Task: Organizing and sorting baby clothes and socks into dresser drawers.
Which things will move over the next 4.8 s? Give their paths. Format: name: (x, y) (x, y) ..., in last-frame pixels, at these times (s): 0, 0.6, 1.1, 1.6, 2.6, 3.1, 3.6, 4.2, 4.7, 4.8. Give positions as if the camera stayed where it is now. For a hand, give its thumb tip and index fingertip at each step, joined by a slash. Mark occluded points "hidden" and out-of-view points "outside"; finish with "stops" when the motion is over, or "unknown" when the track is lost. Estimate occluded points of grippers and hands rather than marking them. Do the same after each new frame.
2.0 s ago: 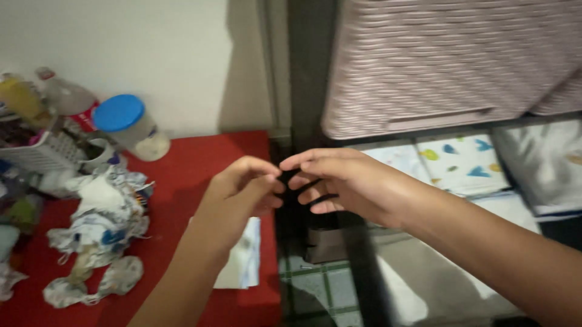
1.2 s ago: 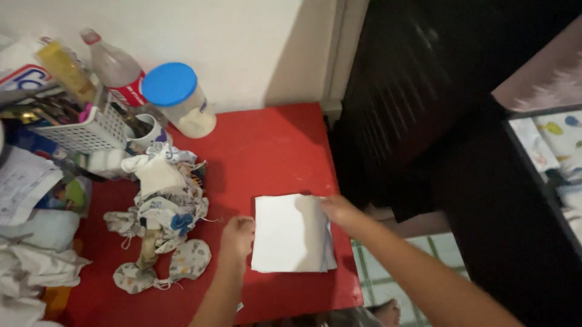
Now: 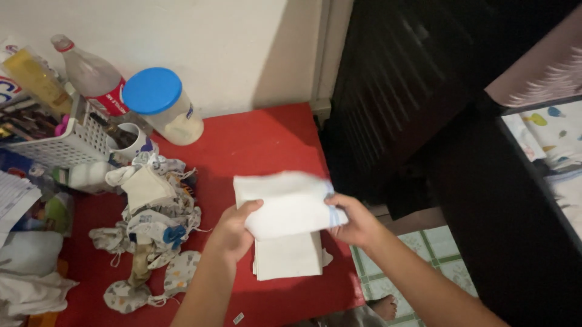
folded white cloth with blue trim: (289, 205) (343, 186) (541, 188) outside (581, 213) outside outside outside outside outside
left hand: (257, 202)/(269, 200) (313, 157)/(324, 152) (576, 141)/(563, 126) outside outside outside outside outside outside outside
right hand: (327, 200)/(315, 192) (435, 225)/(432, 103) outside outside outside outside outside outside outside outside

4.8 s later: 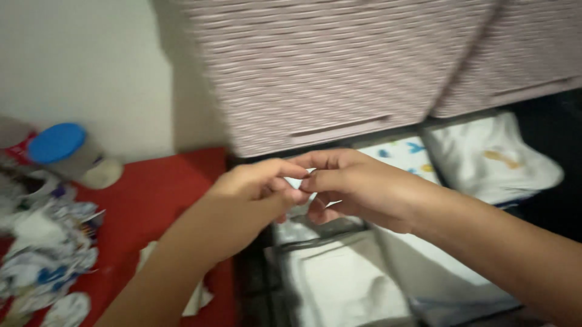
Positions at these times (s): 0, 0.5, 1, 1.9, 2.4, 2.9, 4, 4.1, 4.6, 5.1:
folded plain white cloth: (148, 257) (148, 257) (163, 277) (42, 253) (88, 237) (367, 228) (455, 254) (461, 258) (180, 217) (180, 217)
left hand: (300, 198)/(311, 180) (100, 220)/(111, 214) (134, 268)/(137, 261) (76, 241)/(114, 235) (105, 188)/(142, 188) (334, 186)/(353, 159) (381, 209)/(378, 205) (386, 204)/(380, 195) (297, 166)/(312, 159) (92, 190)/(110, 185)
right hand: (304, 184)/(282, 179) (130, 188)/(138, 180) (197, 276)/(204, 270) (41, 294)/(52, 290) (153, 303)/(201, 214) (437, 240)/(425, 181) (456, 214)/(443, 202) (449, 217)/(440, 204) (323, 178)/(312, 177) (132, 170)/(133, 189)

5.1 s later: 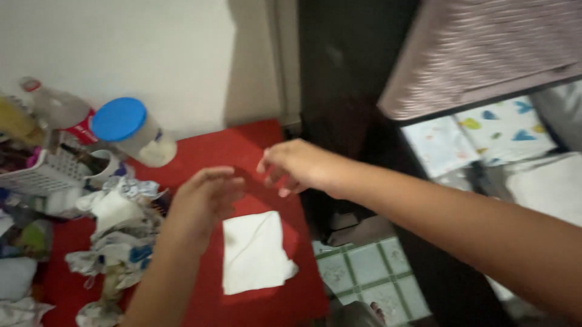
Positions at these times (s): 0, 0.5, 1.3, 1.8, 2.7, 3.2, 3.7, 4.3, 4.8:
folded plain white cloth: (255, 252) (262, 254) (244, 244) (281, 222) (574, 183) (548, 212) (565, 208) outside hidden
left hand: (219, 178)/(230, 172) (245, 254)/(245, 244) (212, 223)/(218, 222) (272, 188)/(290, 184) (558, 155)/(533, 145) (524, 198)/(486, 177) (525, 198)/(489, 183) (492, 221)/(477, 182) (45, 322)/(64, 293)
right hand: (269, 154)/(264, 174) (264, 228)/(269, 227) (231, 234)/(238, 220) (284, 244)/(289, 202) outside outside/(563, 163) outside/(576, 156) (497, 197)/(470, 203) (204, 244)/(201, 250)

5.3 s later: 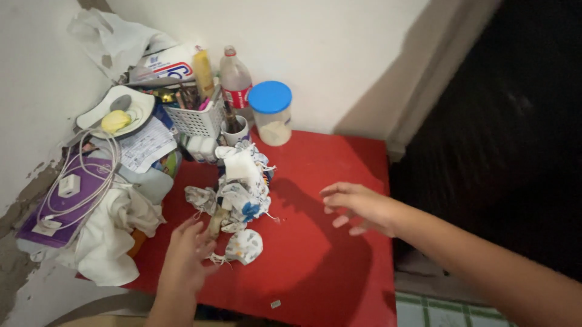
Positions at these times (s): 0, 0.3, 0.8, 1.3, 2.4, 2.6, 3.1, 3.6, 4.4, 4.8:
pile of baby mittens and socks: (238, 195) (238, 195) (238, 195) (259, 199) (308, 209) (301, 206) (295, 182) (295, 182) (303, 204) (319, 212)
small white baby sock: hidden hidden hidden hidden (224, 164) (224, 164) (224, 164) (218, 162) (301, 183) hidden
grey patterned drawstring mittens: hidden hidden hidden hidden hidden hidden hidden hidden (353, 208) (379, 235)
left hand: (198, 226)/(196, 221) (204, 216)/(208, 223) (213, 231)/(194, 249) (213, 222)/(208, 224) (310, 216)/(301, 204) (281, 207)/(278, 196) (249, 188)/(245, 175) (231, 183)/(224, 169) (300, 215)/(299, 200) (327, 234)/(323, 212)
right hand: (327, 199)/(325, 196) (320, 188)/(320, 185) (304, 161)/(309, 168) (284, 159)/(291, 163) (320, 212)/(326, 193) (316, 219)/(327, 195) (288, 187)/(293, 170) (303, 183)/(312, 166) (358, 210)/(354, 211) (387, 229)/(380, 230)

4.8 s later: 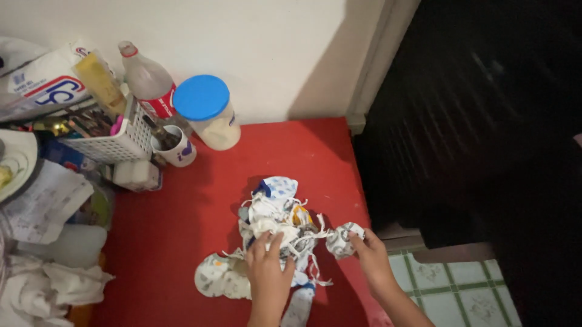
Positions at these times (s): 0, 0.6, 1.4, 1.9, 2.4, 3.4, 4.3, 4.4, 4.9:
grey patterned drawstring mittens: (345, 240) (303, 214) (235, 228) (214, 252) (245, 242) (322, 253) (346, 269) (340, 271) (340, 276)
white booties with blue cuffs: (299, 300) (299, 300) (299, 300) (299, 300) (299, 300) (299, 300) (311, 290) (314, 286) (305, 259)
left hand: (289, 257)/(280, 234) (286, 234)/(291, 240) (239, 242)/(264, 248) (232, 254)/(242, 249) (252, 256)/(247, 232) (286, 256)/(294, 254) (304, 274)/(297, 264) (303, 265)/(299, 261) (300, 253)/(289, 241)
right hand: (352, 233)/(344, 233) (364, 228)/(354, 229) (278, 253)/(274, 254) (263, 270)/(273, 270) (272, 252)/(267, 244) (336, 244)/(330, 250) (357, 250)/(351, 261) (350, 253)/(344, 263) (347, 255)/(336, 256)

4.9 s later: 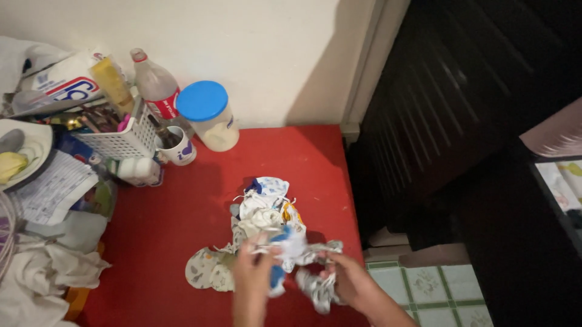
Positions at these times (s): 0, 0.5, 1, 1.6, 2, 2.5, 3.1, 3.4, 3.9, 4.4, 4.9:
grey patterned drawstring mittens: (320, 275) (328, 275) (310, 282) (319, 259) (354, 245) (457, 284) outside outside outside outside outside
white booties with blue cuffs: (284, 254) (266, 247) (271, 258) (285, 259) (323, 241) (428, 269) outside outside outside hidden hidden
left hand: (276, 247)/(268, 236) (288, 257)/(276, 253) (264, 250)/(273, 241) (271, 260)/(281, 261) (323, 277)/(331, 254) (402, 289)/(410, 276) outside outside outside outside outside
right hand: (328, 254)/(318, 256) (336, 263)/(329, 262) (322, 267)/(306, 269) (316, 249)/(304, 255) (336, 253)/(318, 248) (424, 315)/(395, 300) outside outside outside outside outside

